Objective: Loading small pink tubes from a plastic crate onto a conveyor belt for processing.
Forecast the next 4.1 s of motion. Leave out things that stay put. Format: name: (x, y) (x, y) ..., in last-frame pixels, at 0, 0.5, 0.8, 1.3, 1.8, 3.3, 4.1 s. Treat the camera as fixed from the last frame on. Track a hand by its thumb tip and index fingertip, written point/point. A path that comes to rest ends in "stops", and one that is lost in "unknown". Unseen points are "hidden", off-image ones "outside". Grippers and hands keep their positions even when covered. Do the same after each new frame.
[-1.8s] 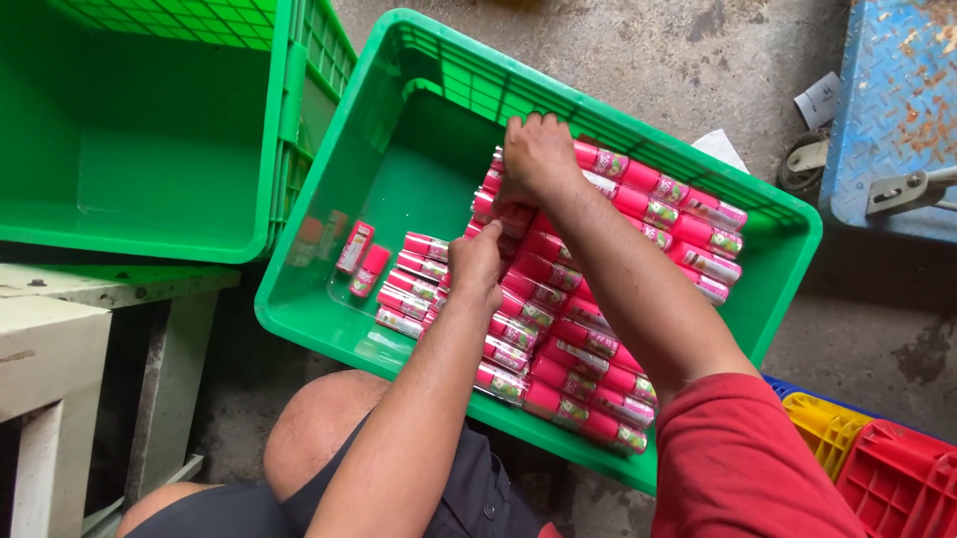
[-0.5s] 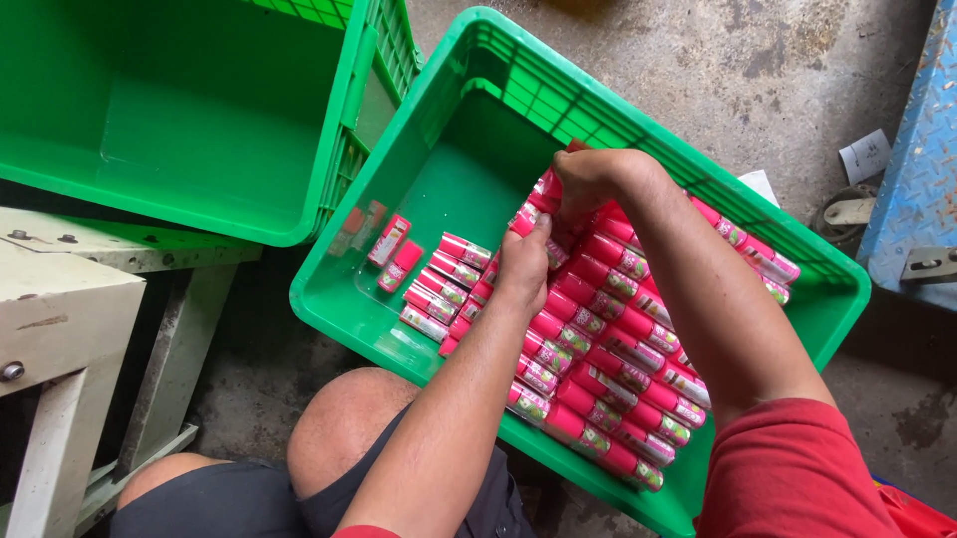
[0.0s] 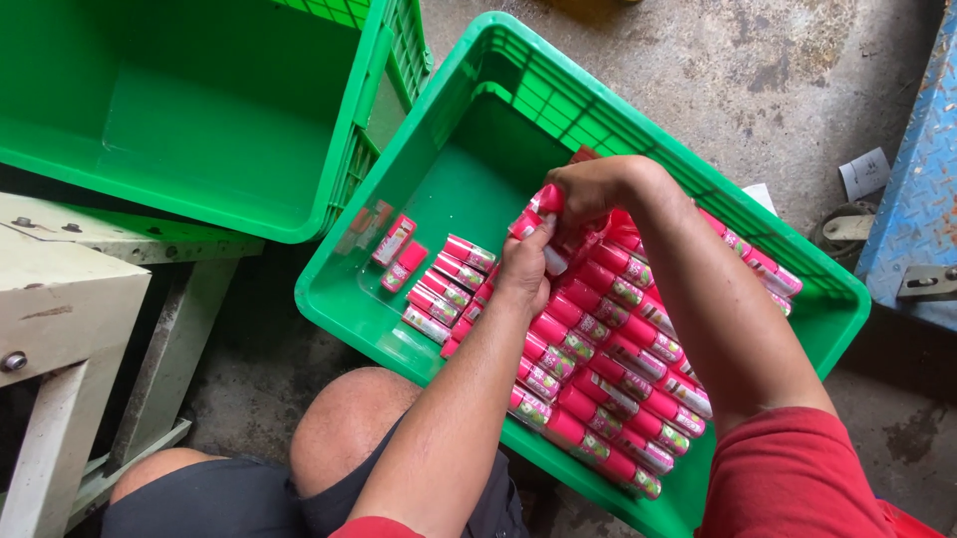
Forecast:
bunch of pink tubes: (544, 224) (540, 207) (365, 311) outside outside outside outside
pink tube: hidden hidden (413, 232) outside outside hidden hidden
left hand: (554, 216)/(551, 210) (538, 217)/(543, 195) (332, 337)/(358, 291) outside outside outside outside
right hand: (569, 248)/(554, 227) (558, 230)/(537, 174) (396, 296)/(364, 177) outside outside outside outside

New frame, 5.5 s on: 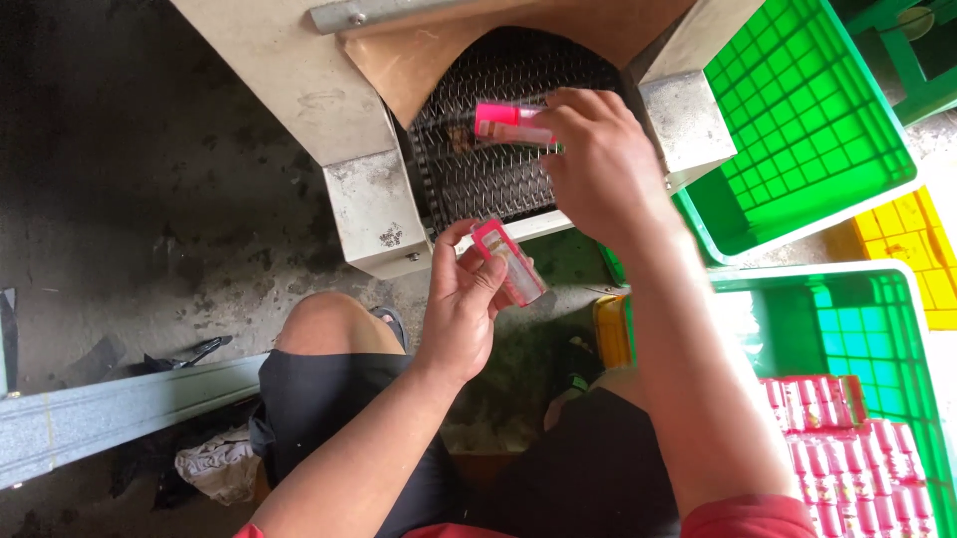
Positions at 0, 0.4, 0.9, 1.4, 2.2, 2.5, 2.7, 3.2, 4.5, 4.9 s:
bunch of pink tubes: (508, 262) (496, 243) (489, 144) (592, 132) hidden hidden hidden hidden hidden hidden
pink tube: (513, 123) (509, 68) (509, 68) hidden hidden hidden hidden hidden hidden hidden
bunch of pink tubes: hidden hidden hidden hidden (826, 473) (826, 473) (826, 473) (821, 466) (828, 476) (921, 470)
left hand: (496, 259)/(477, 225) (499, 242)/(468, 225) (533, 290)/(516, 258) (667, 324)/(661, 301) (828, 511)/(760, 454) (811, 507)/(732, 448) (788, 491)/(715, 440) (809, 495)/(751, 460) (825, 485)/(810, 463) (914, 485)/(925, 462)
right hand: (544, 171)/(535, 129) (507, 290)/(503, 225) (523, 150)/(525, 139) (806, 322)/(822, 318) (844, 468)/(898, 454) (817, 449)/(881, 432) (817, 429)/(871, 420) (831, 456)/(868, 443) (832, 497)/(841, 473) (893, 493)/(918, 459)

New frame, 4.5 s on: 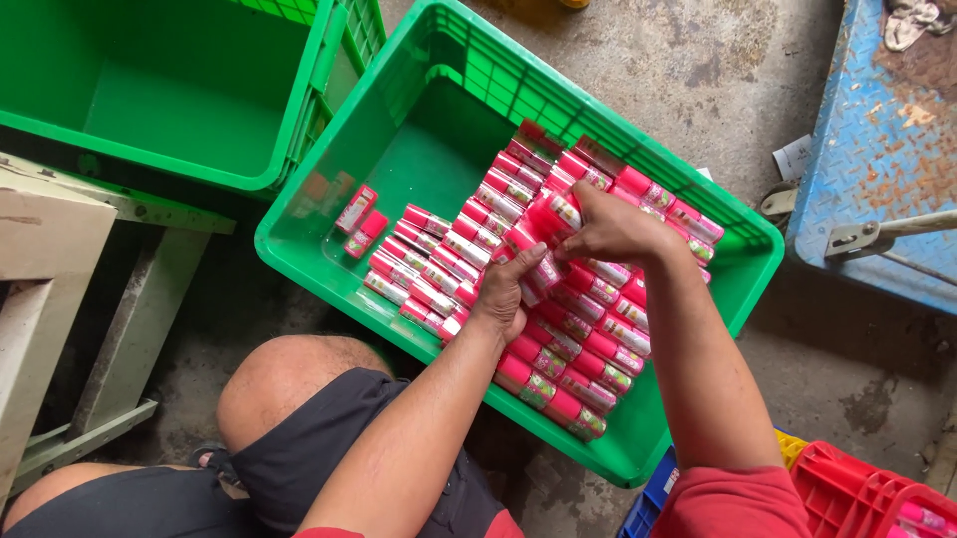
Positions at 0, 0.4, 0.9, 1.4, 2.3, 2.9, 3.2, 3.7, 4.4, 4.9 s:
bunch of pink tubes: (544, 242) (477, 238) outside outside outside outside outside outside outside outside
pink tube: hidden (513, 211) outside outside outside outside outside hidden hidden hidden
left hand: (547, 252)/(536, 237) (459, 274)/(476, 224) outside outside outside outside outside outside outside outside
right hand: (561, 256)/(573, 214) (508, 262)/(522, 194) outside outside outside outside outside outside outside outside

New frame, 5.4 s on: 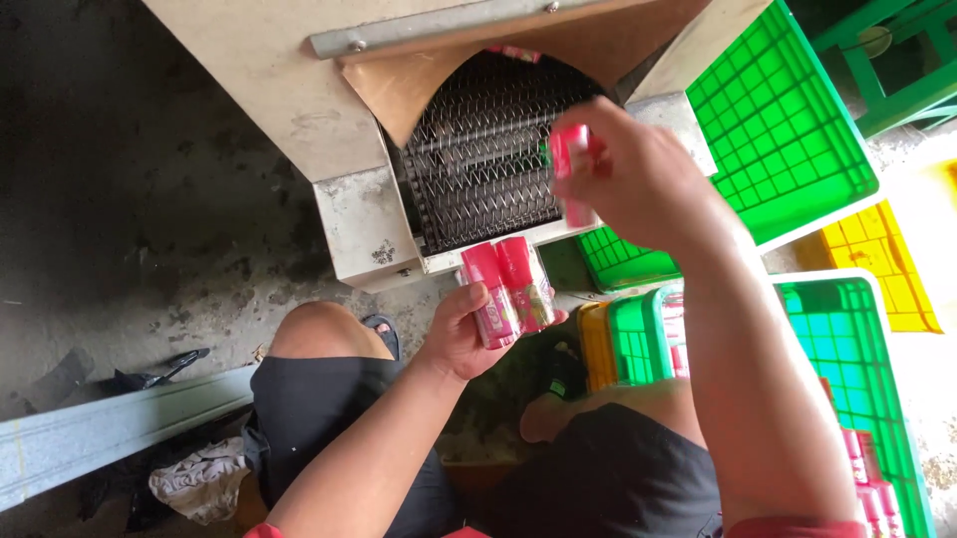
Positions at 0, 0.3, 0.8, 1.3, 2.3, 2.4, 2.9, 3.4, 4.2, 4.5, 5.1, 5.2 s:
bunch of pink tubes: (508, 290) (504, 287) (506, 288) (500, 286) (515, 297) (522, 301) (522, 293) (502, 300) (515, 270) (510, 261) (493, 147) (496, 133)
pink tube: (573, 173) (529, 136) (546, 99) (546, 99) hidden hidden hidden hidden hidden hidden hidden hidden
pink tube: hidden hidden (535, 267) (529, 134) (508, 56) (508, 56) hidden hidden hidden hidden hidden hidden
pink tube: hidden hidden hidden hidden (539, 223) (544, 189) (502, 133) (490, 86) hidden hidden hidden hidden
pink tube: hidden hidden hidden hidden hidden hidden hidden (551, 242) (512, 71) (512, 71) hidden hidden
left hand: (482, 289)/(513, 251) (480, 291)/(514, 257) (501, 287)/(524, 251) (496, 270)/(507, 240) (520, 266)/(530, 245) (527, 281)/(534, 253) (526, 285)/(517, 239) (524, 268)/(507, 239) (505, 266)/(489, 237) (502, 254)/(483, 248) (514, 266)/(493, 248) (508, 269)/(492, 252)
right hand: (564, 181)/(561, 135) (555, 142)/(527, 100) (532, 305)/(528, 234) (544, 175)/(528, 105) (541, 261)/(520, 200) (548, 218)/(521, 159) (539, 173)/(528, 136) (546, 265)/(558, 214) (513, 317)/(525, 240) (522, 285)/(531, 255) (513, 159)/(502, 140) (535, 146)/(523, 120)

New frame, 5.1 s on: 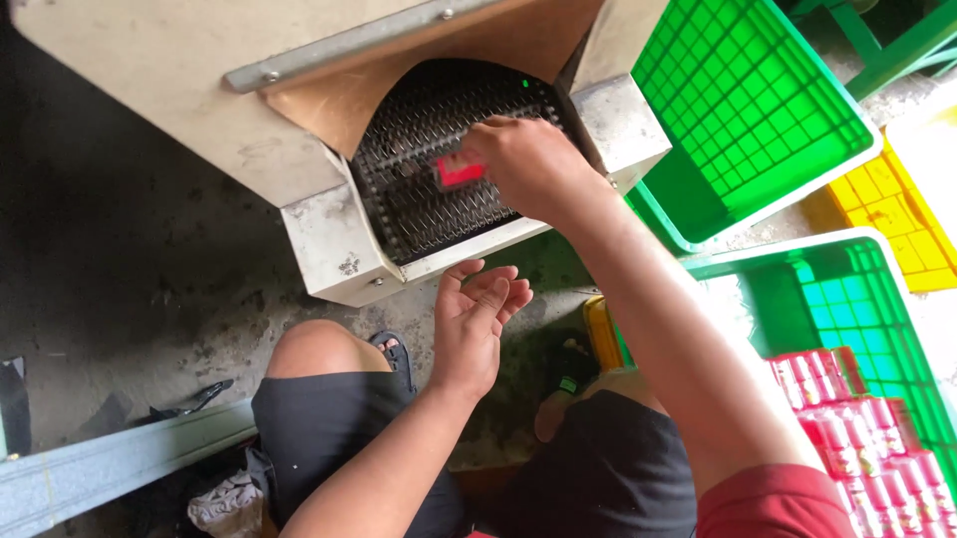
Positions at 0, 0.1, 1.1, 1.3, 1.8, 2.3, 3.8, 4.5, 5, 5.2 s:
bunch of pink tubes: hidden hidden (786, 452) (786, 452) (795, 454) (781, 451) (853, 467) (632, 365) (460, 337) (436, 335)
pink tube: hidden hidden hidden hidden hidden hidden hidden (696, 343) (486, 288) (455, 280)
left hand: (500, 282)/(480, 266) (494, 286)/(480, 270) (744, 474)/(715, 426) (783, 479)/(728, 435) (827, 495)/(744, 449) (811, 492)/(770, 470) (863, 483)/(869, 445) (600, 370)/(634, 347) (390, 351)/(459, 296) (355, 348)/(432, 294)
right hand: (488, 178)/(473, 161) (501, 164)/(484, 140) (804, 468)/(859, 443) (791, 464)/(854, 437) (782, 461)/(836, 435) (774, 462)/(818, 444) (873, 473)/(888, 435) (659, 379)/(670, 301) (473, 319)/(484, 252) (448, 313)/(463, 247)

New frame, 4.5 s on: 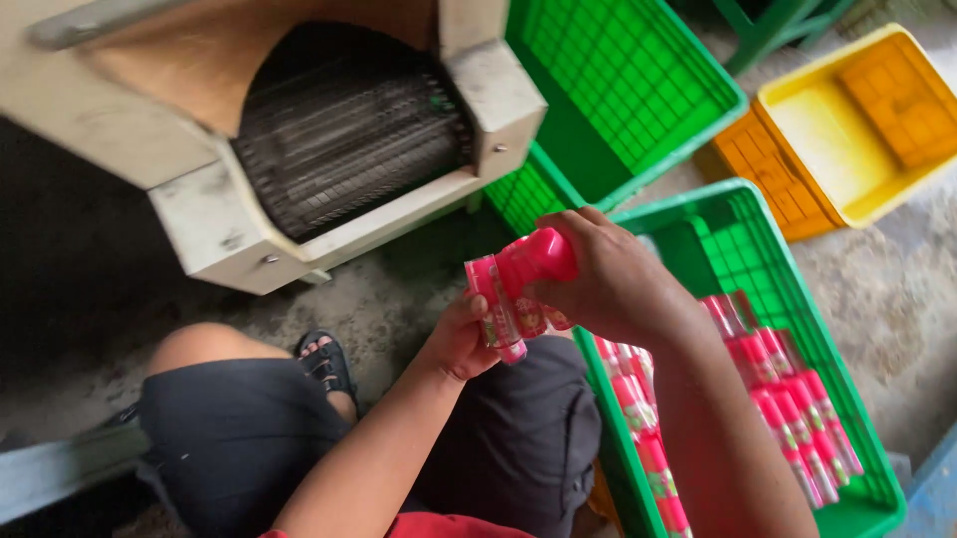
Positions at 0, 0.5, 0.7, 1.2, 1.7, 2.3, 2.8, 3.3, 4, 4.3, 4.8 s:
bunch of pink tubes: (516, 291) (348, 274) (325, 273) (350, 278) (355, 274) (338, 276) (315, 267) (318, 268) (331, 276) (318, 266) (341, 266)
pink tube: (550, 253) (351, 212) (318, 204) (345, 142) (296, 113) (239, 56) hidden hidden hidden hidden hidden
pink tube: hidden hidden hidden hidden hidden (284, 215) (278, 167) (240, 114) (176, 37) (176, 37) hidden
pink tube: hidden hidden hidden hidden hidden hidden hidden hidden (246, 113) (254, 113) (113, 25)
left hand: (485, 297)/(518, 276) (277, 288)/(344, 236) (244, 290)/(319, 236) (265, 301)/(357, 221) (280, 295)/(354, 239) (296, 287)/(349, 255) (257, 278)/(337, 216) (259, 278)/(339, 218) (260, 281)/(348, 229) (243, 268)/(332, 219) (306, 255)/(345, 232)
right hand: (532, 295)/(543, 230) (353, 250)/(366, 195) (325, 244)/(344, 190) (373, 184)/(370, 127) (343, 136)/(316, 101) (345, 262)/(337, 192) (350, 205)/(325, 166) (315, 135)/(268, 87) (347, 145)/(322, 107) (339, 148)/(313, 115) (305, 278)/(301, 178)

